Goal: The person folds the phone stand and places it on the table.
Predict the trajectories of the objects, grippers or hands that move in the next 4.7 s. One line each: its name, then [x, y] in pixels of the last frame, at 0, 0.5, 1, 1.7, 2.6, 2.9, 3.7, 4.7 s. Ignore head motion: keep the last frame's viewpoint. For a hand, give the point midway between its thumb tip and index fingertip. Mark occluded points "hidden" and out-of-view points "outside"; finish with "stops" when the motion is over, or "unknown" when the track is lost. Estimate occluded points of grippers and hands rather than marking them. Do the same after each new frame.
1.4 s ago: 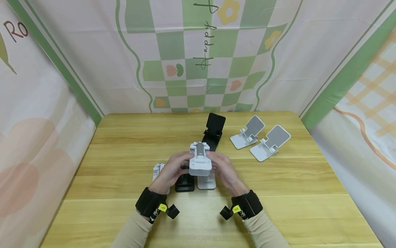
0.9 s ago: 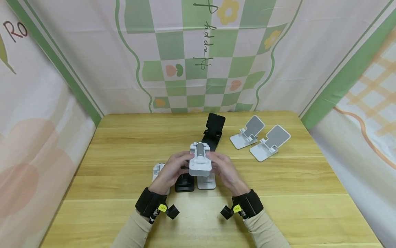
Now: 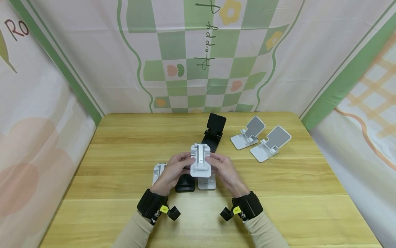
white folding phone stand: [200, 161] [210, 160] [223, 168] [226, 171] stops
right hand: [212, 157] [222, 155] [234, 161] [236, 166] [239, 166] [240, 155] [228, 123] [225, 122]

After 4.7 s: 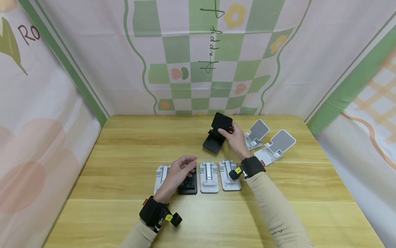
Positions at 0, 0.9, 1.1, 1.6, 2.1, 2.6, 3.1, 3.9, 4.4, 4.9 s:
black folding phone stand: [217, 133] [208, 145] [205, 153] [204, 156] [205, 158] [205, 159] [204, 160] stops
right hand: [228, 125] [218, 136] [213, 143] [211, 147] [211, 150] [211, 151] [212, 150] [213, 147] [215, 140] [212, 144]

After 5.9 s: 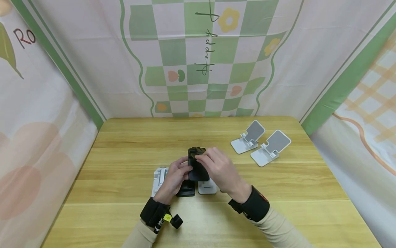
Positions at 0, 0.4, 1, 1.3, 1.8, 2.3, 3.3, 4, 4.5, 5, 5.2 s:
black folding phone stand: [197, 163] [196, 162] [196, 160] [196, 159] [198, 162] [198, 162] [199, 162] [200, 163] [225, 162] [247, 171] [247, 173]
right hand: [203, 159] [201, 165] [200, 171] [198, 172] [212, 153] [213, 152] [213, 155] [214, 157] [240, 155] [260, 165] [260, 167]

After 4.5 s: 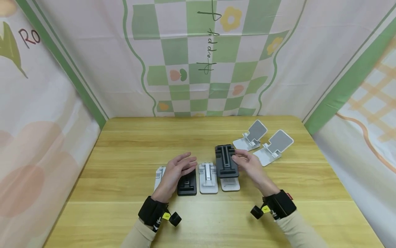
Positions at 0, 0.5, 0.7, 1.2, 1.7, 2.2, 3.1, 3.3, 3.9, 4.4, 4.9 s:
black folding phone stand: [226, 161] [249, 171] stops
white folding phone stand: [273, 148] [273, 148] [273, 148] [273, 148] [273, 148] [273, 148] [273, 147] [273, 147] [284, 135] [247, 142] [218, 160]
left hand: [196, 156] [196, 156] [197, 156] [197, 157] [197, 157] [197, 157] [197, 159] [198, 159] [200, 159] [209, 158] [214, 161]
right hand: [241, 154] [262, 165] [262, 167] [262, 169] [262, 169] [290, 142] [288, 140] [288, 141] [299, 128] [259, 133] [228, 151]

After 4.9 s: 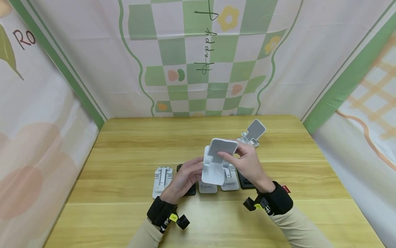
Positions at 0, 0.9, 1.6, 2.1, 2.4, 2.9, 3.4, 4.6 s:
white folding phone stand: [217, 161] [212, 166] [212, 166] [211, 167] [211, 167] [210, 166] [207, 168] [201, 164]
left hand: [213, 162] [212, 167] [212, 168] [212, 168] [211, 168] [211, 168] [209, 167] [202, 163]
right hand: [227, 151] [219, 156] [219, 156] [218, 155] [218, 154] [218, 149] [217, 150] [211, 171]

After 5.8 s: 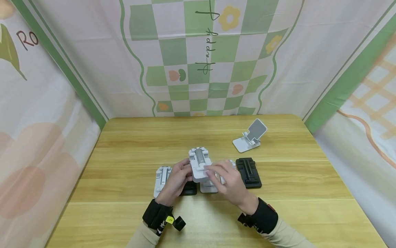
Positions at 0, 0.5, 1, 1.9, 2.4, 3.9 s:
white folding phone stand: [201, 164] [202, 164] [203, 165] [204, 166] [204, 167] [270, 169]
right hand: [212, 171] [219, 156] [217, 158] [217, 160] [217, 162] [280, 164]

